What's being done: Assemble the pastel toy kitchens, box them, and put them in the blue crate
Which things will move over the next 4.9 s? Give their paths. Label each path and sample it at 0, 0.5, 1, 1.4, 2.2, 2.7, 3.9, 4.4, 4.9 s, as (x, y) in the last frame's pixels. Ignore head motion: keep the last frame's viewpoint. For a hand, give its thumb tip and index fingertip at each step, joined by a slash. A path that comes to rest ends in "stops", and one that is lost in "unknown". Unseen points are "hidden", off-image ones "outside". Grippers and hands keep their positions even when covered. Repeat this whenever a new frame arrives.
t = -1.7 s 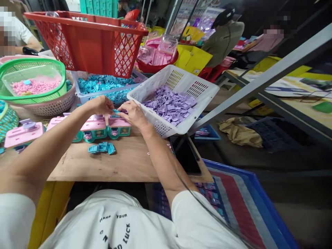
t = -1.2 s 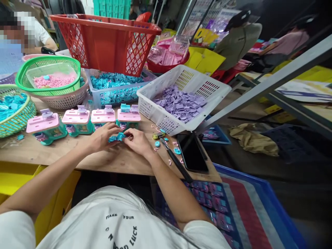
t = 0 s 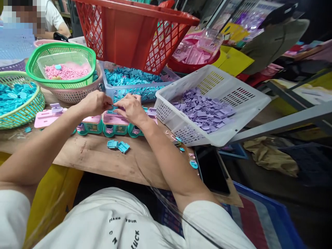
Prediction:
teal rectangular toy shelf: (123, 147) (123, 144) (108, 132) (81, 102) (83, 111) (78, 106) stops
teal rectangular toy shelf: (112, 145) (112, 145) (112, 145) (112, 145) (112, 145) (103, 141) (35, 115) (41, 112) (34, 115)
left hand: (109, 107)/(112, 108) (116, 126)/(120, 116) (108, 137)/(110, 132) (76, 105)/(77, 102) (81, 107)/(78, 108) (91, 126)/(91, 122) (40, 119)/(40, 116) (38, 115)/(35, 115) (36, 117)/(31, 109)
right hand: (114, 109)/(112, 108) (119, 148)/(119, 140) (109, 138)/(108, 137) (80, 106)/(81, 106) (82, 109)/(82, 106) (98, 140)/(98, 134) (45, 117)/(43, 114) (41, 115)/(42, 112) (78, 120)/(75, 113)

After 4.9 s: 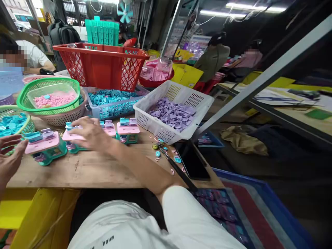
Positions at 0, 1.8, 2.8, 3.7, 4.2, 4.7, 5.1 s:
left hand: (34, 143)/(29, 136) outside outside unknown
right hand: (72, 139)/(69, 134) (15, 135)/(16, 136) (17, 141)/(14, 142) (17, 135)/(15, 137) outside/(2, 137) (16, 143)/(15, 143) outside

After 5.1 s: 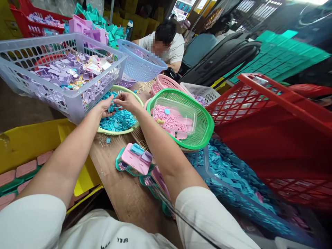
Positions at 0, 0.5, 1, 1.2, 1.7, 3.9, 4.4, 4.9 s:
left hand: (114, 95)/(117, 101) (115, 101)/(116, 102) (117, 104)/(117, 104) (118, 105)/(117, 104) (121, 107)/(120, 106) (120, 107)/(117, 107) unknown
right hand: (110, 102)/(115, 102) (119, 121)/(118, 117) (116, 120)/(114, 117) (118, 118)/(115, 116) (119, 103)/(118, 105) (118, 108)/(119, 109) (197, 218)/(187, 207) outside

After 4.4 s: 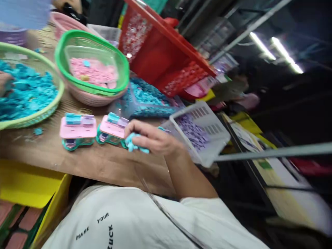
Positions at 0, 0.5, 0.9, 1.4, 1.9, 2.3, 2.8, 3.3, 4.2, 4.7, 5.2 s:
teal round toy disc: hidden hidden hidden (167, 162) (167, 162) (167, 162) (165, 162) (167, 151) (176, 136) (173, 137) (175, 135)
right hand: (127, 140)/(124, 139) (168, 161)/(166, 158) (172, 165)/(169, 163) (187, 144)/(182, 143) (177, 136)/(171, 135) (175, 138)/(169, 136) (165, 162)/(167, 162) (171, 151)/(167, 152) (179, 137)/(173, 134) (178, 139)/(169, 137) (178, 156)/(176, 151)

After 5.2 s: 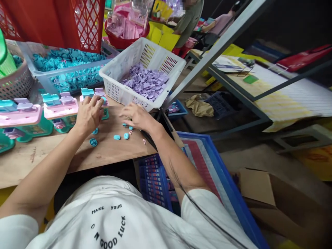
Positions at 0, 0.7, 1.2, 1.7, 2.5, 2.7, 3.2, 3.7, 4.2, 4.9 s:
teal round toy disc: (95, 131) (95, 131) (95, 131) (95, 131) (95, 131) (92, 134) (69, 112) (67, 107) (70, 112) (69, 113)
small teal oval toy piece: hidden hidden (81, 132) (64, 112) (64, 112) (64, 112) hidden hidden hidden hidden
left hand: (101, 111)/(105, 101) (72, 130)/(76, 129) (91, 132)/(91, 133) (62, 112)/(67, 105) (64, 119)/(70, 114) (82, 130)/(86, 127) (71, 116)/(73, 113) (63, 103)/(66, 109) (65, 110)/(70, 109) (65, 115)/(72, 114)
right hand: (121, 119)/(116, 116) (120, 123)/(117, 125) (85, 129)/(86, 129) (67, 111)/(69, 113) (84, 122)/(79, 122) (96, 137)/(94, 137) (72, 115)/(67, 113) (67, 110)/(67, 110) (69, 109)/(71, 109) (69, 113)/(68, 116)

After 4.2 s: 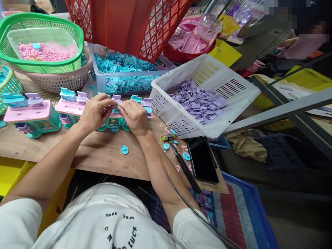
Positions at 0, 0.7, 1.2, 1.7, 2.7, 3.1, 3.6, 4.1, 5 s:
small teal oval toy piece: (149, 150) (149, 150) (149, 150) (134, 152) (83, 139) (33, 113) (41, 115) (42, 117) (40, 113)
small teal oval toy piece: hidden hidden (160, 153) (152, 149) hidden hidden hidden (79, 114) (80, 110)
left hand: (115, 107)/(117, 107) (112, 112)/(116, 112) (138, 147)/(142, 143) (131, 150)/(133, 153) (79, 136)/(82, 141) (25, 112)/(31, 114) (37, 116)/(41, 117) (39, 116)/(43, 116) (43, 118)/(44, 114)
right hand: (117, 107)/(115, 107) (116, 110)/(112, 112) (162, 151)/(160, 149) (152, 145)/(153, 151) (76, 106)/(81, 109) (78, 109)/(82, 112) (79, 110)/(81, 113) (79, 110)/(81, 114) (114, 139)/(115, 135)

